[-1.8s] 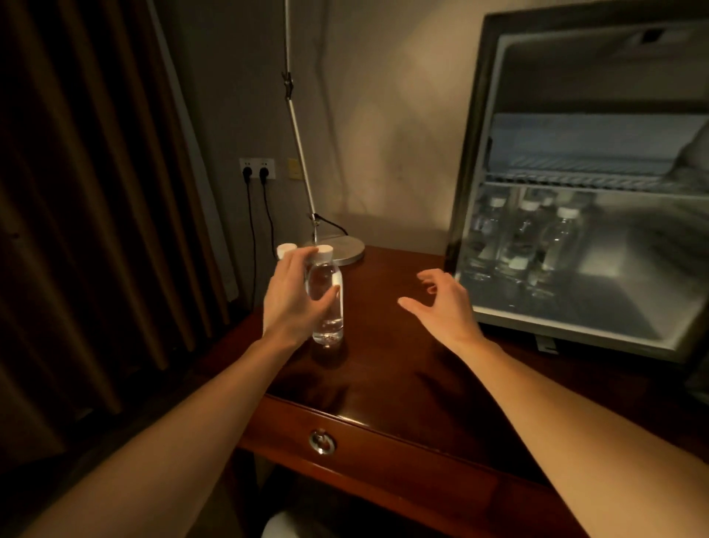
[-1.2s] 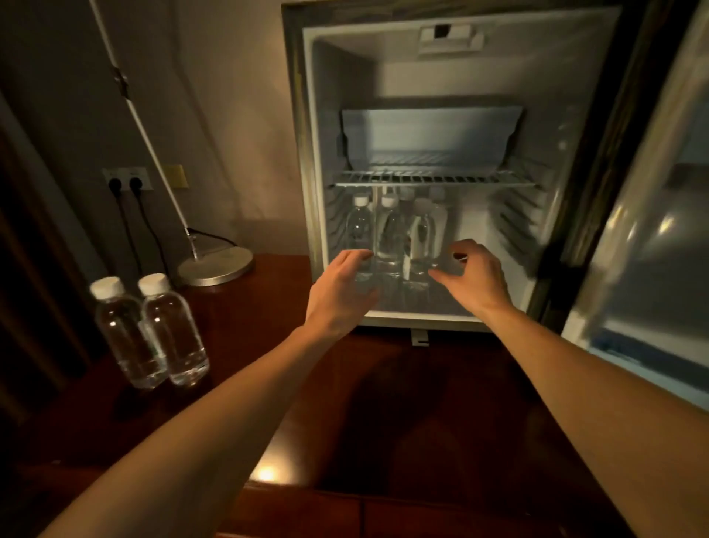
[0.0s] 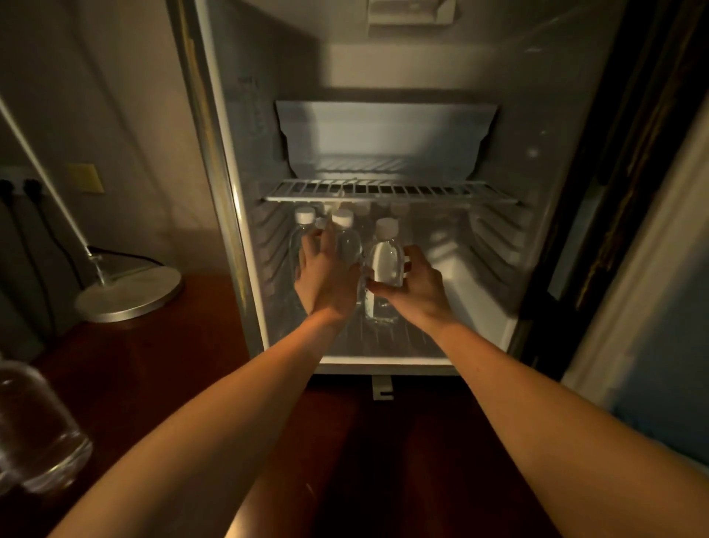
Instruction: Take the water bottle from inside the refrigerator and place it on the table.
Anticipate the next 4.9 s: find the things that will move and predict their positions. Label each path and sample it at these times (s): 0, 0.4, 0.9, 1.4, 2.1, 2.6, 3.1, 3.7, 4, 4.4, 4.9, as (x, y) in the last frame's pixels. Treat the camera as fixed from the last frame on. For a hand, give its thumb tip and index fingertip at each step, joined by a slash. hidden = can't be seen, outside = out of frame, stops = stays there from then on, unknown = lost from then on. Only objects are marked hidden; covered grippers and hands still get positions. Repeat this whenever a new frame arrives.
clear water bottle with white cap: (345, 257) (347, 270) (330, 298) (233, 387) outside outside outside stops
clear water bottle with white cap: (384, 272) (391, 279) (395, 298) (311, 381) outside outside stops
clear water bottle with white cap: (305, 246) (305, 246) (305, 246) (305, 246) (305, 246) (305, 246) (305, 246) (305, 246) (305, 246) (311, 252) (324, 265)
clear water bottle with white cap: hidden hidden (360, 248) (360, 248) (360, 248) (360, 248) (360, 248) (360, 248) (360, 248) (357, 242) (340, 245)
left hand: (360, 263)/(332, 217) (363, 272)/(337, 237) (353, 302)/(316, 252) (253, 395)/(205, 333) outside outside outside (316, 358)/(305, 309) (339, 297)/(314, 251) (336, 259)/(298, 231) (339, 268)/(312, 230)
right hand: (366, 282)/(392, 252) (370, 290)/(399, 258) (371, 311)/(406, 268) (272, 411)/(318, 333) outside outside (106, 455)/(177, 387) (365, 324)/(393, 287) (367, 273)/(387, 242) (339, 251)/(365, 218) (330, 253)/(332, 223)

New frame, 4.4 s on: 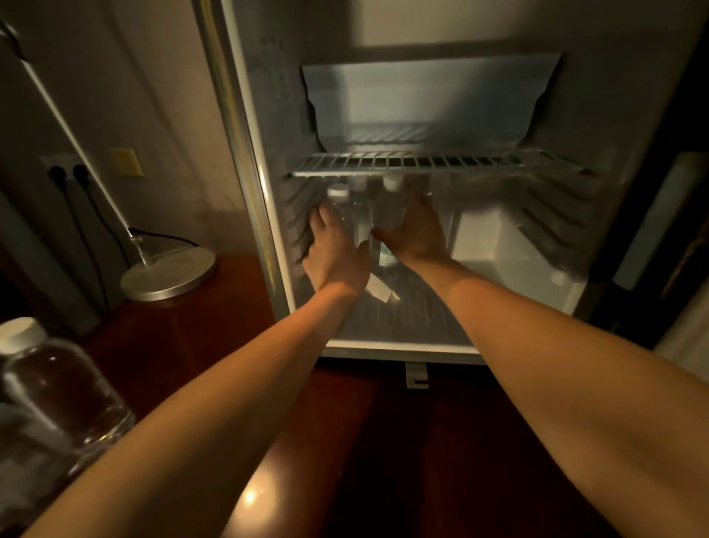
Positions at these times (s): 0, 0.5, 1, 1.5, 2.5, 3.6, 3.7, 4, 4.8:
clear water bottle with white cap: (341, 231) (355, 245) (356, 253) (217, 380) (117, 434) (102, 426) stops
clear water bottle with white cap: (390, 220) (372, 224) (397, 234) (310, 349) (172, 376) (164, 363) stops
clear water bottle with white cap: (360, 216) (360, 216) (360, 216) (360, 216) (360, 216) (360, 216) (360, 216) (362, 220) (317, 273)
clear water bottle with white cap: (439, 220) (439, 220) (439, 220) (439, 220) (439, 220) (439, 220) (439, 220) (437, 225) (433, 266)
left hand: (368, 238)/(328, 208) (371, 248)/(343, 207) (380, 261)/(341, 225) (236, 383)/(177, 336) (138, 437)/(26, 368) (390, 265)/(360, 225) (386, 252)/(350, 219) (384, 227)/(352, 201) (358, 295)/(289, 238)
right hand: (371, 230)/(399, 194) (361, 231)/(364, 199) (374, 241)/(395, 201) (259, 348)/(313, 282) (125, 382)/(166, 317) (433, 255)/(460, 215) (422, 245)/(458, 202) (415, 227)/(450, 197) (396, 282)/(453, 227)

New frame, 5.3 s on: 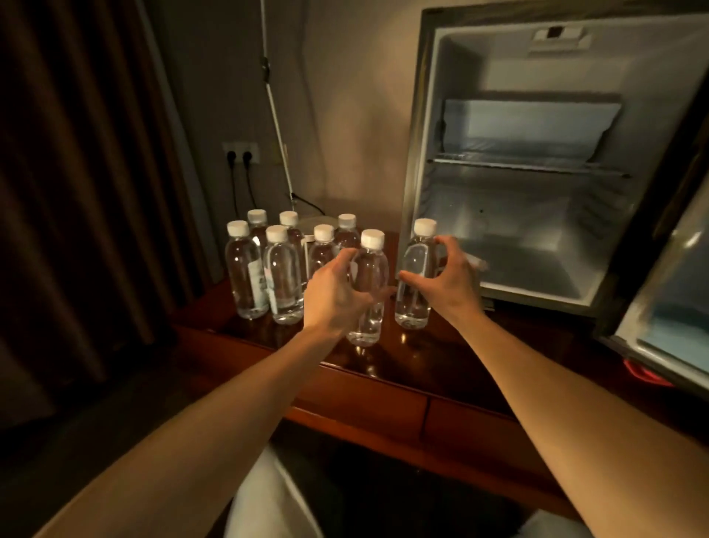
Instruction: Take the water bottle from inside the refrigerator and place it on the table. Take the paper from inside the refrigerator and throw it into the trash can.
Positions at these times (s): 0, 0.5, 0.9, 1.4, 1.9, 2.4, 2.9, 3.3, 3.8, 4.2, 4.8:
clear water bottle with white cap: (368, 288) (348, 288) stops
clear water bottle with white cap: (417, 275) (385, 276) (378, 275) (372, 281) stops
small white piece of paper: (476, 263) (476, 263) (476, 263) (476, 263) (476, 263) (473, 256) (552, 316) outside outside outside outside
left hand: (395, 288)/(359, 251) (371, 287)/(331, 254) (372, 290)/(329, 252) (417, 288)/(409, 266) (471, 285)/(460, 259) (462, 258)/(458, 240) (524, 300)/(518, 294) outside outside outside outside
right hand: (398, 275)/(428, 242) (367, 276)/(395, 244) (359, 275)/(387, 240) (438, 284)/(448, 267) (490, 268)/(494, 257) (485, 256)/(481, 258) (565, 310)/(567, 310) outside outside outside outside

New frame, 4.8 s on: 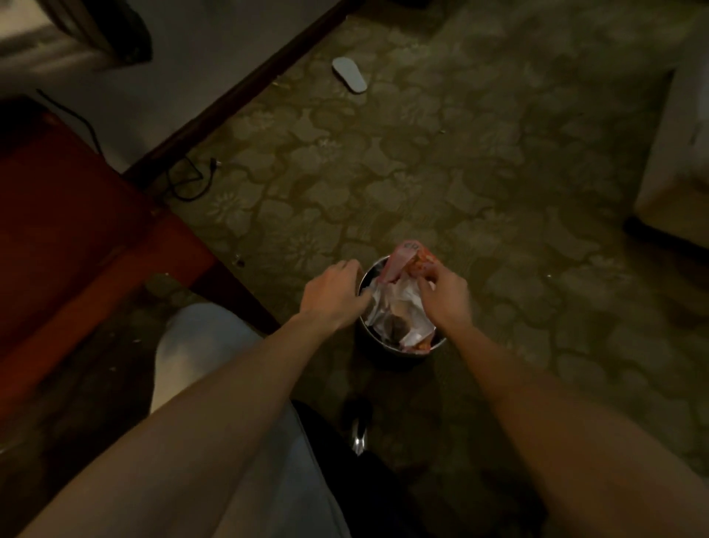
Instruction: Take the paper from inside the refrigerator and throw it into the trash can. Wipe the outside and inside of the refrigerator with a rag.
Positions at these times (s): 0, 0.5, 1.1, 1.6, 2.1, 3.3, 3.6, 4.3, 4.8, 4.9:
left hand: (373, 283)/(361, 271) (208, 259)/(196, 232) unknown
right hand: (421, 274)/(418, 272) (226, 196)/(236, 183) unknown

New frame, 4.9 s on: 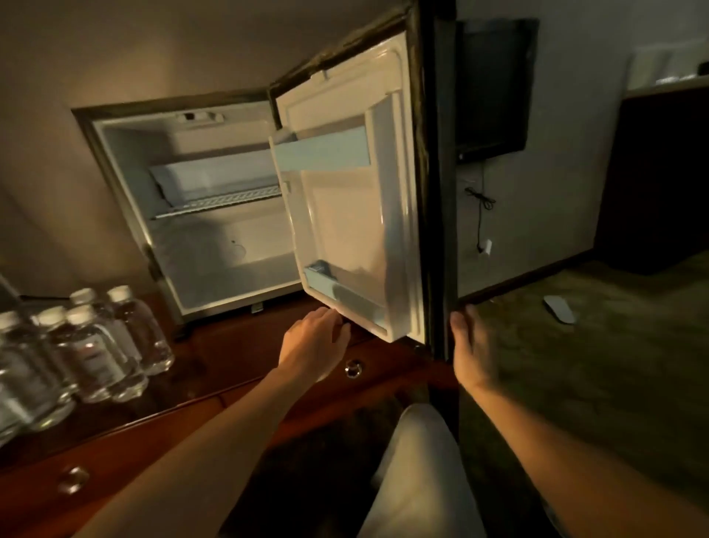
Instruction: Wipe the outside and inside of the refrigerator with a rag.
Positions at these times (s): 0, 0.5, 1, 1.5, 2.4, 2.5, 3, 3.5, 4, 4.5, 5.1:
mini refrigerator door: (360, 194) (237, 213) (215, 209) (214, 201) (226, 199) (226, 199) stops
red rag: (348, 294) (348, 294) (359, 277) (357, 277) (316, 295) (297, 301) (242, 328) (169, 260) (135, 172) (118, 169) (188, 265)
left hand: (346, 321)/(339, 327) (204, 330)/(219, 345) (129, 302)/(128, 297) (154, 316)/(137, 313) (156, 296)/(156, 301) (154, 288)/(162, 302) (170, 303)/(169, 300) (192, 285)/(187, 268) (107, 233)/(105, 219) (108, 217)/(126, 221) (100, 225)/(126, 225)
right hand: (454, 314)/(456, 309) (285, 382)/(285, 370) (337, 297)/(344, 279) (342, 296)/(355, 279) (310, 318)/(314, 290) (291, 321)/(295, 295) (240, 321)/(243, 307) (164, 265)/(173, 233) (117, 192)/(111, 161) (110, 180)/(80, 155) (194, 278)/(176, 274)

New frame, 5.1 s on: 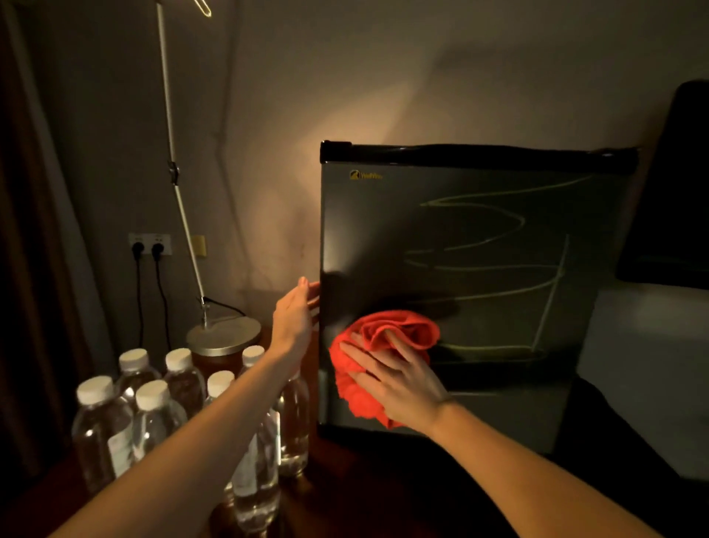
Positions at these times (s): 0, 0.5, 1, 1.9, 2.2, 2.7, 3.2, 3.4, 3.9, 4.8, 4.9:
red rag: (380, 364) (363, 335) (408, 275) (436, 307) (525, 213) (460, 352) (412, 401) (478, 334) (510, 394) (579, 226) (569, 222)
left hand: (304, 280)/(328, 285) (313, 294)/(328, 291) (327, 296)/(321, 278) (357, 331)/(356, 290) (399, 333)/(403, 288) (369, 350)/(376, 302) (360, 360)/(373, 312) (384, 367)/(399, 317) (407, 357)/(417, 314) (420, 335)/(423, 297) (418, 335)/(420, 297)
right hand: (379, 383)/(357, 362) (354, 367)/(329, 340) (400, 289)/(381, 270) (424, 344)/(405, 301) (502, 241)/(499, 183) (464, 370)/(433, 345) (432, 438)/(400, 417) (487, 353)/(461, 321) (527, 434)/(477, 396) (566, 239)/(569, 190) (537, 246)/(553, 186)

